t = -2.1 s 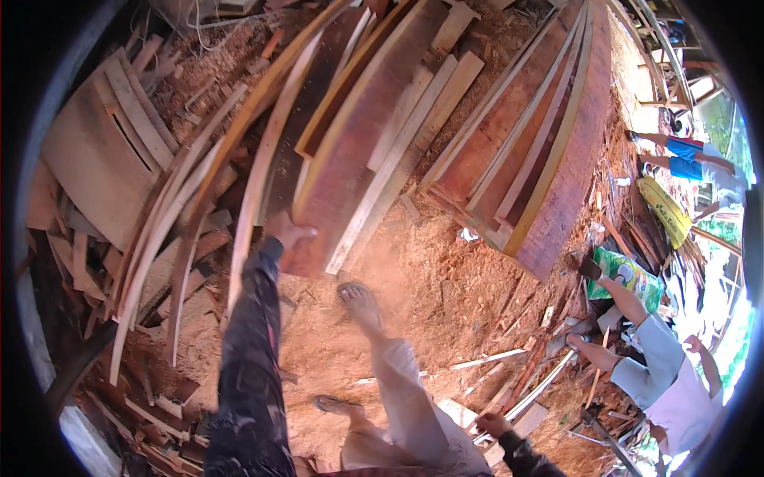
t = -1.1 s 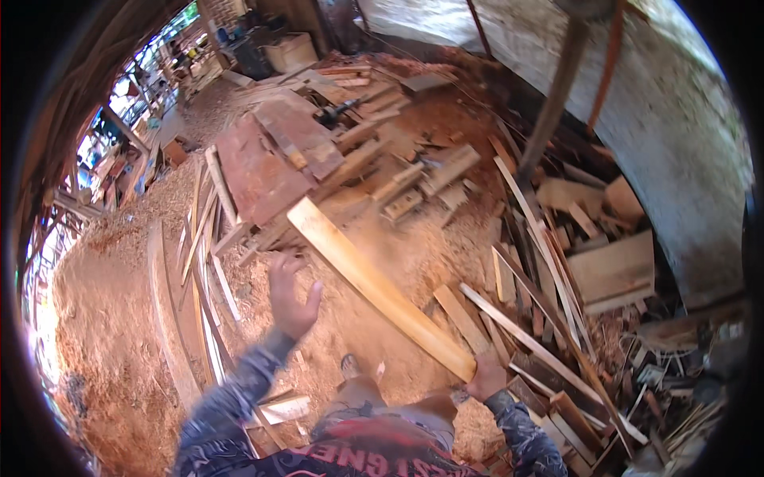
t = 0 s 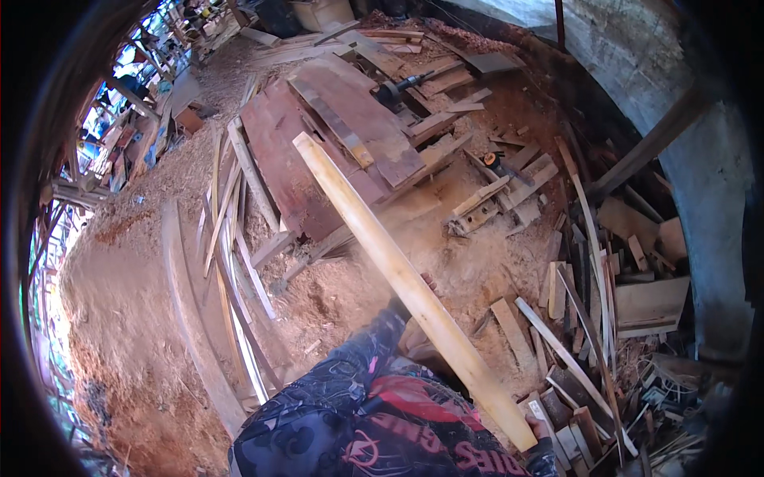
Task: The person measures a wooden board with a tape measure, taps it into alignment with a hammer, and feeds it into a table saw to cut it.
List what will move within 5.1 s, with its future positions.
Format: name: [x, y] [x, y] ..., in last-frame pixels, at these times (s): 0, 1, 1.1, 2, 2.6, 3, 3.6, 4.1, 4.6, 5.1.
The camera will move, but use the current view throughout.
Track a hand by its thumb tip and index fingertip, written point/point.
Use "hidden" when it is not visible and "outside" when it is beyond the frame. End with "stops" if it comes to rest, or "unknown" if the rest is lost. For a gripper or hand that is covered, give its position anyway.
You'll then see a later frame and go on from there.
long reddish-brown wooden board with pale edges: [406, 284] [398, 260] [398, 261] [389, 237] [387, 203] [381, 199] [369, 205] [372, 187] [357, 168] [349, 159]
left hand: [409, 276]/[428, 272] [367, 203]/[348, 208] [370, 203]/[351, 209] [366, 190]/[342, 196] [370, 178]/[346, 183] [363, 172]/[340, 177] [348, 158]/[325, 164] [348, 144]/[327, 149] [336, 137]/[314, 142] [327, 127]/[307, 132]
right hand: [527, 416]/[517, 419] [503, 388]/[496, 389] [505, 389]/[499, 390] [506, 359]/[498, 360] [507, 318]/[498, 323] [505, 312]/[496, 317] [482, 334]/[472, 338] [485, 320]/[475, 322] [461, 289]/[455, 296] [443, 282]/[443, 287]

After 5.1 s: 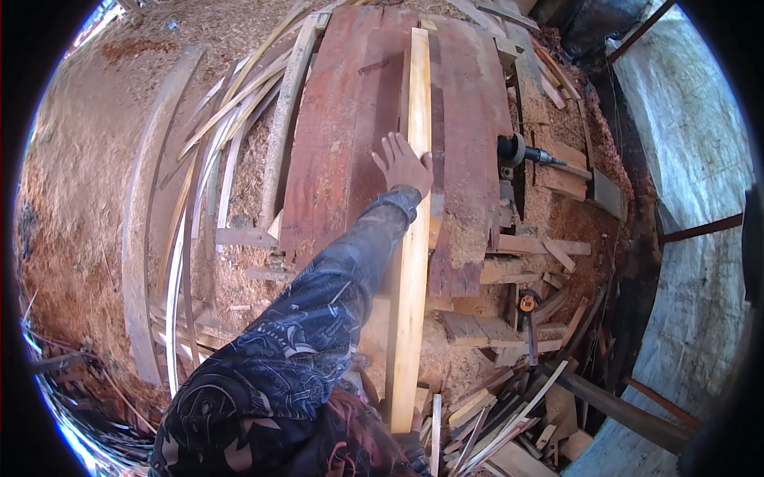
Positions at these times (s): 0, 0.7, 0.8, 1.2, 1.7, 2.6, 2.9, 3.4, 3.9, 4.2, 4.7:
long reddish-brown wooden board with pale edges: [414, 221] [414, 193] [416, 195] [419, 194] [419, 181] [419, 169] [418, 166] [419, 147] [419, 138] [420, 129] [415, 117]
left hand: [426, 154]/[395, 135] [426, 124]/[395, 105] [432, 141]/[404, 118] [434, 208]/[420, 176] [435, 187]/[421, 156] [434, 147]/[423, 120] [431, 145]/[420, 119] [430, 132]/[419, 106] [430, 116]/[420, 93] unknown
right hand: [397, 403]/[394, 402] [419, 378]/[396, 371] [421, 377]/[399, 369] [419, 369]/[407, 359] [425, 353]/[405, 341] [430, 325]/[410, 316] [392, 321]/[420, 299] [394, 293]/[420, 270] [401, 269]/[425, 246] [402, 257]/[425, 235] [398, 237]/[424, 215]

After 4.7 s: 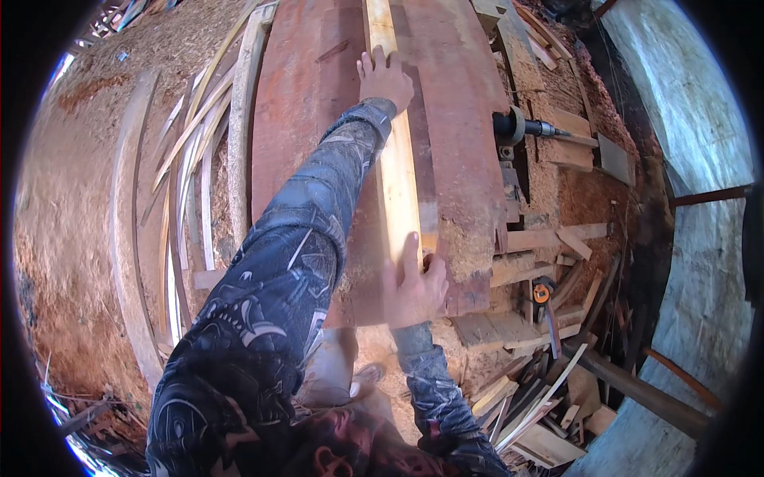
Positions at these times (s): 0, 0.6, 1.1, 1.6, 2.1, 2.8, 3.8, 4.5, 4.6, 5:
long reddish-brown wooden board with pale edges: [390, 107] [389, 85] [390, 76] [388, 63] [387, 55] [380, 64] [371, 49] [375, 42] [376, 40] [376, 34]
left hand: [405, 76]/[390, 52] [419, 146]/[393, 113] [415, 122]/[392, 91] [413, 101]/[390, 73] [410, 85]/[387, 60] [261, 194]/[239, 198] [267, 198]/[261, 203] stops
right hand: [390, 263]/[417, 235] [393, 238]/[419, 212] [392, 212]/[420, 186] [391, 186]/[419, 160] [386, 163]/[416, 138] [389, 134]/[417, 115] [385, 102]/[408, 92] [388, 87]/[409, 77] [388, 85]/[409, 78] [385, 79]/[410, 67]

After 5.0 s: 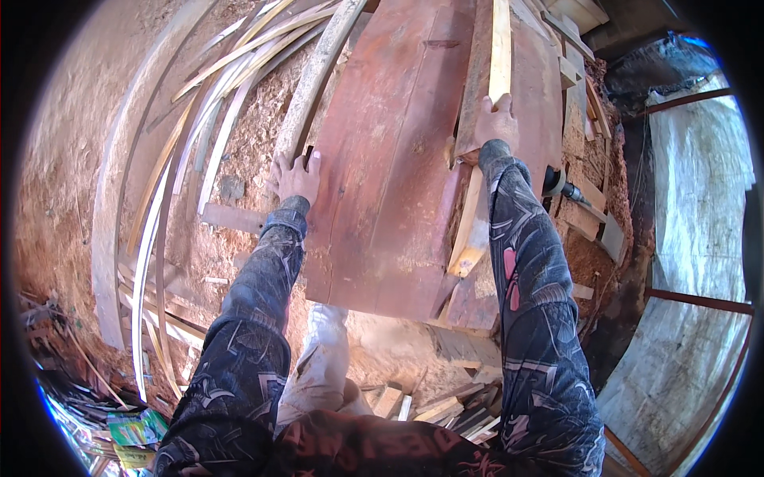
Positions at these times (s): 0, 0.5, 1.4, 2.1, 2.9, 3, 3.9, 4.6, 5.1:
long reddish-brown wooden board with pale edges: [495, 57] [494, 50] [496, 44] [498, 7] outside outside outside outside [387, 405]
left hand: [315, 156]/[301, 157] [315, 158]/[297, 156] [314, 160]/[295, 152] [318, 169]/[307, 156] [319, 166]/[307, 157] [325, 165]/[313, 155] [337, 343]/[397, 319] outside [369, 450]/[395, 446]
right hand: [486, 99]/[506, 98] [486, 87]/[505, 87] [488, 69]/[507, 74] [494, 24]/[506, 32] outside outside outside unknown

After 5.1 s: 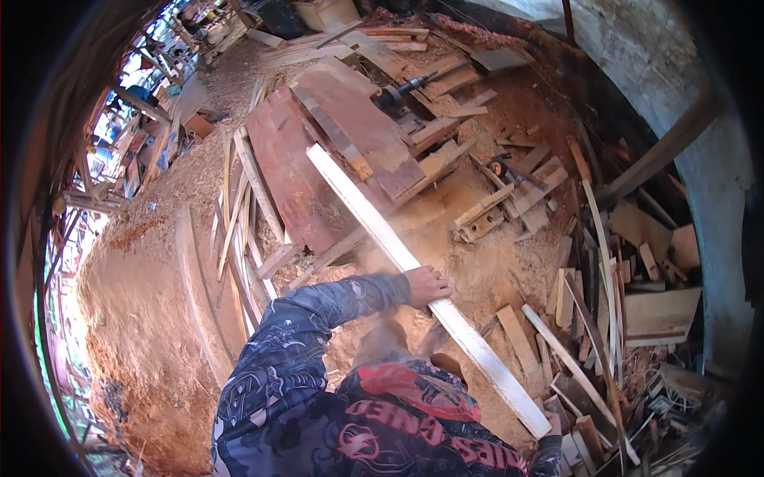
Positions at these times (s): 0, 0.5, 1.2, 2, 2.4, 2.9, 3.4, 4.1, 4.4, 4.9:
long reddish-brown wooden board with pale edges: [418, 277] [397, 268] [397, 260] [381, 224] [379, 210] [364, 181] [348, 166] [329, 145] [321, 140] [313, 129]
left hand: [427, 315]/[441, 294] [392, 240]/[362, 234] [393, 221]/[357, 221] [378, 195]/[343, 199] [369, 179]/[336, 185] [355, 155]/[322, 159] [368, 172]/[341, 166] [340, 143]/[321, 138] [330, 132]/[312, 127] unknown
right hand: [542, 412]/[532, 408] [514, 401]/[506, 399] [513, 395]/[506, 394] [503, 372]/[489, 368] [498, 350]/[484, 348] [485, 310]/[470, 309] [451, 278]/[435, 275] [414, 230]/[398, 234] [401, 217]/[391, 222] [347, 186]/[350, 163]

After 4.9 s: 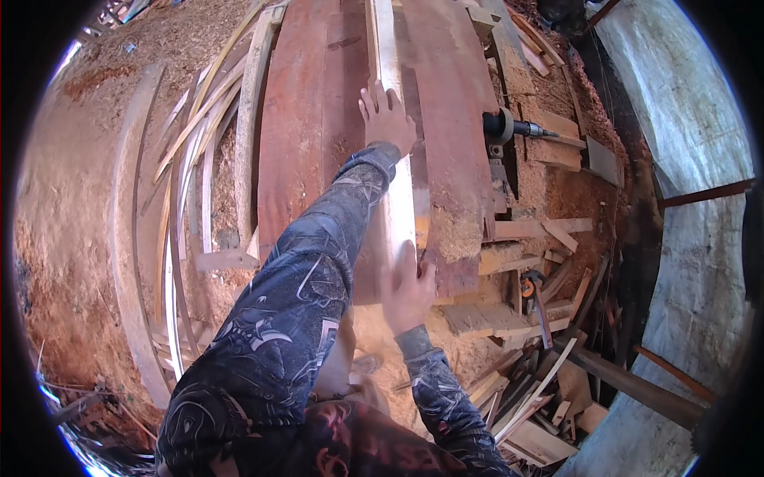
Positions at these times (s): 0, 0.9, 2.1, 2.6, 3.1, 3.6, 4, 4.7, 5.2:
long reddish-brown wooden board with pale edges: [390, 125] [375, 86] [371, 9] outside outside [276, 148] [278, 174] [267, 181] [274, 394]
sawn-off wooden plank with yellow cut face: hidden hidden hidden hidden hidden hidden [229, 201] [151, 144] [291, 394]
right hand: [386, 270]/[413, 241] [385, 160]/[418, 144] [379, 33]/[405, 33] [376, 4]/[391, 1] [300, 37]/[311, 39] [299, 346]/[339, 314] [293, 352]/[330, 324] [300, 375]/[315, 367] [288, 471]/[314, 473]

